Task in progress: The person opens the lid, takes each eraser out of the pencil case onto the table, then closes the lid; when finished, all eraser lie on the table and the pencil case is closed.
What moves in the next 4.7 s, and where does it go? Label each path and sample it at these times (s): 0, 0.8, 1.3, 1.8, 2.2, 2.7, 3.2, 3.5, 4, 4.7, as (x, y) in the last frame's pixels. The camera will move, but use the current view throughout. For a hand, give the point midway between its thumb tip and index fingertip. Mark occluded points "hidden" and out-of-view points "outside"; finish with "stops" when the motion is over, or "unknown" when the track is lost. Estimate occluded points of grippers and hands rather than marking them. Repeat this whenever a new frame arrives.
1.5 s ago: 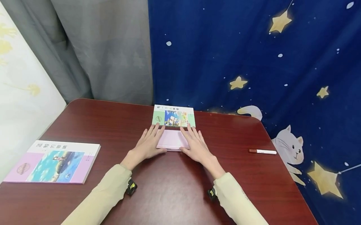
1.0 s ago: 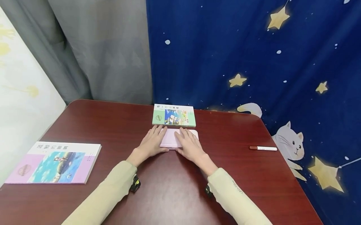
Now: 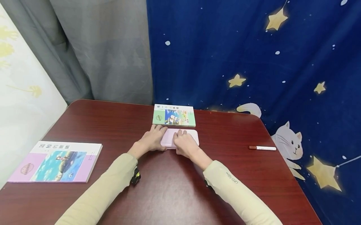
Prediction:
pink pencil case: (174, 139) (174, 138) (174, 137) (175, 136) (175, 135) (175, 132) stops
left hand: (163, 139) (163, 138) (160, 134) (156, 127) (154, 122) (151, 123) (151, 131) (152, 135) stops
right hand: (173, 140) (173, 141) (180, 138) (192, 131) (194, 128) (193, 125) (193, 125) (192, 125) (192, 126) (193, 128)

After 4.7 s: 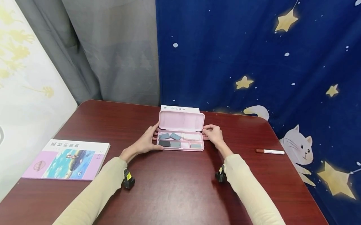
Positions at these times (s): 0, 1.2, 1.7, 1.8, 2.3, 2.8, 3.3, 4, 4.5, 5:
white eraser: (191, 136) (189, 137) (190, 137) (190, 137) (194, 135) (198, 136) (204, 136) (206, 138) stops
right hand: (199, 129) (187, 136) (187, 136) (188, 136) (191, 131) (195, 132) (202, 133) (204, 135) stops

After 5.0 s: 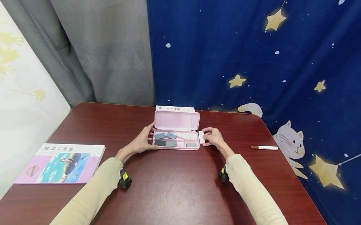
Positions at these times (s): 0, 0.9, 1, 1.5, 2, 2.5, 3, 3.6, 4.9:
right hand: (199, 135) (200, 134) (200, 135) (201, 134) (197, 134) (190, 138) (186, 143) (185, 144) (192, 135)

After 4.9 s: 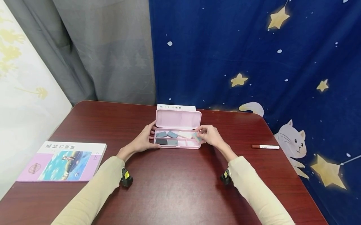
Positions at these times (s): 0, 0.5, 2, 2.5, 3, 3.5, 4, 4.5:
light gray eraser: (197, 138) (200, 137) (210, 135) stops
right hand: (193, 134) (196, 135) (208, 134) stops

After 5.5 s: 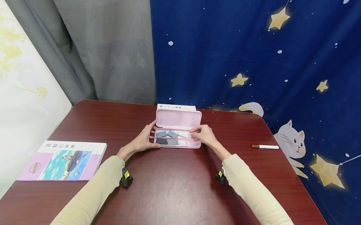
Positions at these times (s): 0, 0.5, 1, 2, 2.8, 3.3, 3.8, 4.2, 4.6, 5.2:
gray eraser: (173, 142) (173, 142) (172, 142) (173, 141) (181, 139) (188, 137) (198, 137) (206, 136) (212, 134) (214, 135)
right hand: (187, 134) (169, 139) (167, 141) (168, 138) (178, 135) (185, 135) (197, 134) (205, 132) (211, 132) (213, 133)

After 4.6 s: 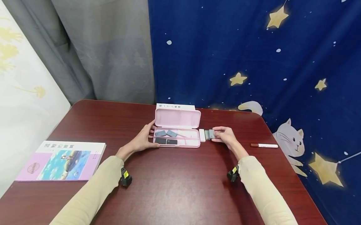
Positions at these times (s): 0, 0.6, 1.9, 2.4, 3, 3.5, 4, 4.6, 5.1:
right hand: (211, 131) (212, 132) (211, 132) (208, 128) (173, 132) (167, 130) (167, 132) (166, 133) (167, 130)

